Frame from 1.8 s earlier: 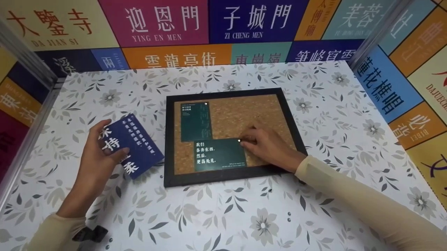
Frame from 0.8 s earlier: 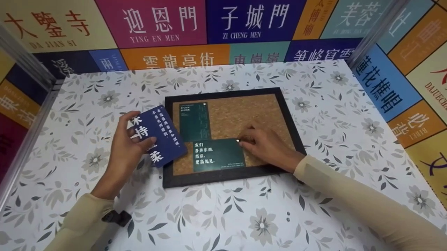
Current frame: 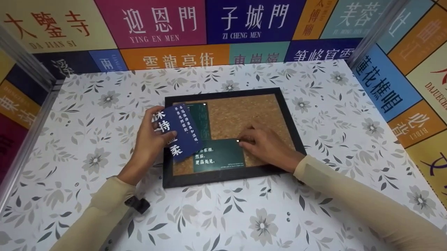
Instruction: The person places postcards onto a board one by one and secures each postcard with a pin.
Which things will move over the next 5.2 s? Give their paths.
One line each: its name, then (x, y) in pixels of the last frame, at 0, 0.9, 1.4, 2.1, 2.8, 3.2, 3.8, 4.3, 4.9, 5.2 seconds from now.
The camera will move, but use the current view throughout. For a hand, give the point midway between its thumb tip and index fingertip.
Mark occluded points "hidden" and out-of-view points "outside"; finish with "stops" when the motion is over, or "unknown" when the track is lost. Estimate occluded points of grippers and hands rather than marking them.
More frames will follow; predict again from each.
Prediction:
dark blue postcard with white Chinese text: (177, 131) (201, 122) (209, 117) (225, 114) (227, 114) (230, 116) stops
left hand: (174, 118) (197, 107) (207, 101) (222, 98) (228, 103) (232, 107) (233, 109) (228, 115) (228, 122) (228, 122)

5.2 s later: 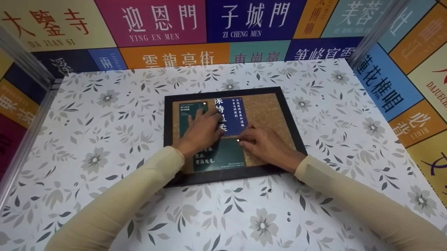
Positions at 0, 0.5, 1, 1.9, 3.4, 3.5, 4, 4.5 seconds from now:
small round metal pin: (270, 190) (270, 190) (270, 190) hidden hidden hidden hidden (261, 165)
right hand: (243, 138) (242, 137) (245, 142) (253, 167) (275, 187) (274, 187) (268, 183) (266, 163)

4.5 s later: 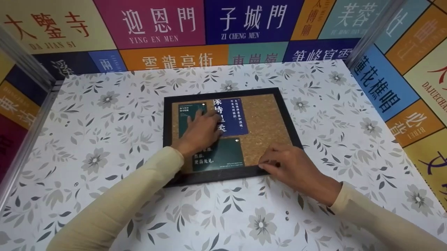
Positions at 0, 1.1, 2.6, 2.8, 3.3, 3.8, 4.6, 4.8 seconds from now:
small round metal pin: (259, 165) (250, 139) (249, 123) (249, 120) (246, 114) (246, 109) (243, 103) (241, 102)
right hand: (264, 162) (255, 139) (256, 122) (254, 119) (252, 112) (251, 109) (249, 103) (247, 101)

